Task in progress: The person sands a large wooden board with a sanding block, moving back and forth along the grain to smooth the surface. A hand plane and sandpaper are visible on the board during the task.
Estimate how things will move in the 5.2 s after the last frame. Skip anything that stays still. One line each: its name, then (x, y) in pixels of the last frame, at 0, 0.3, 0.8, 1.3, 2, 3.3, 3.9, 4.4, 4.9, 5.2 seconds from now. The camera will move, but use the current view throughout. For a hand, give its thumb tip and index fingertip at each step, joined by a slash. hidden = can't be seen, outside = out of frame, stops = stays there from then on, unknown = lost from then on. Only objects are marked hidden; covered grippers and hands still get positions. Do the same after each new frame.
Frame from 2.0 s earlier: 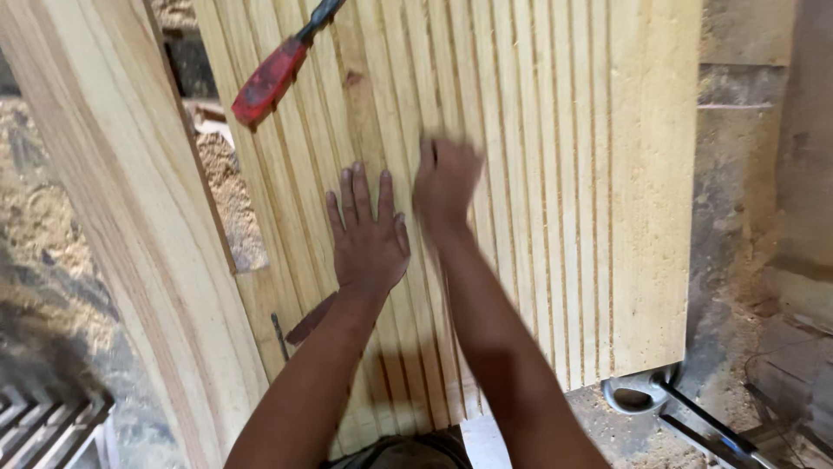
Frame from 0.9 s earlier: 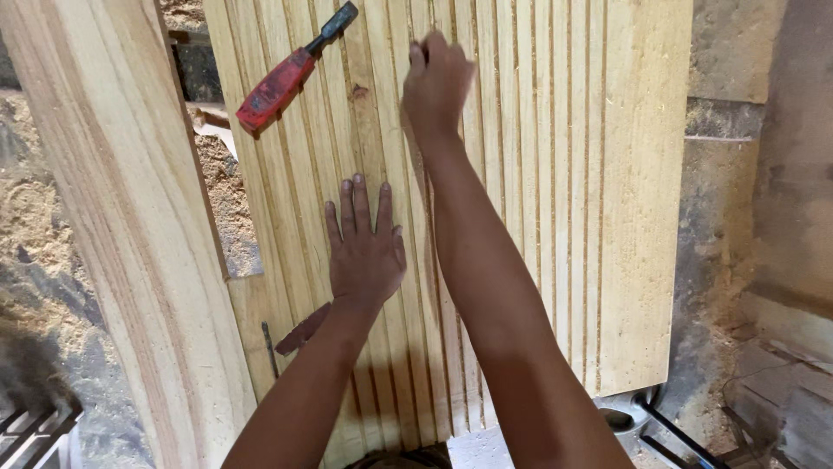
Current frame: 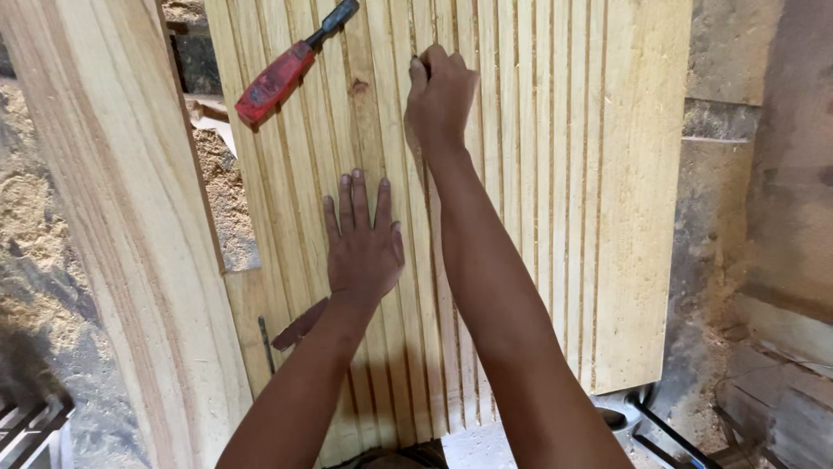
small folded piece of sandpaper: (426, 65) (425, 108) (426, 95) (437, 236) (426, 152) (433, 258) (448, 392) (443, 342) (442, 330) (439, 282)
right hand: (416, 74)/(420, 82) (419, 101)/(421, 105) (420, 99)/(423, 102) (433, 228)/(429, 226) (424, 169)/(424, 176) (430, 251)/(429, 253) (447, 372)/(445, 377) (443, 334)/(441, 330) (440, 331)/(440, 333) (439, 298)/(437, 299)

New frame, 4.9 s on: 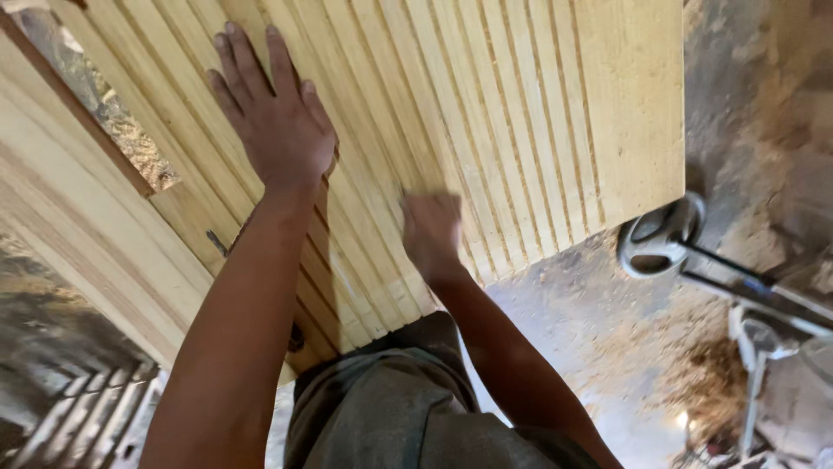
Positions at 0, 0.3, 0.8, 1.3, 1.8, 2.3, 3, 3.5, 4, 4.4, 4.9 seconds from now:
small folded piece of sandpaper: (405, 198) (383, 142) (393, 165) (429, 233) (419, 231) (322, 9) (354, 100) (332, 45) (316, 7) outside outside
left hand: (305, 79)/(268, 26) (312, 83)/(275, 33) (327, 91)/(308, 81) (311, 78)/(279, 30) (303, 80)/(268, 27) (304, 82)/(260, 24) stops
right hand: (403, 199)/(403, 201) (389, 161)/(386, 163) (396, 188)/(391, 166) (425, 236)/(423, 242) (417, 225)/(418, 225) (325, 28)/(328, 29) (349, 92)/(345, 93) (321, 27)/(320, 29) outside/(308, 0) outside outside

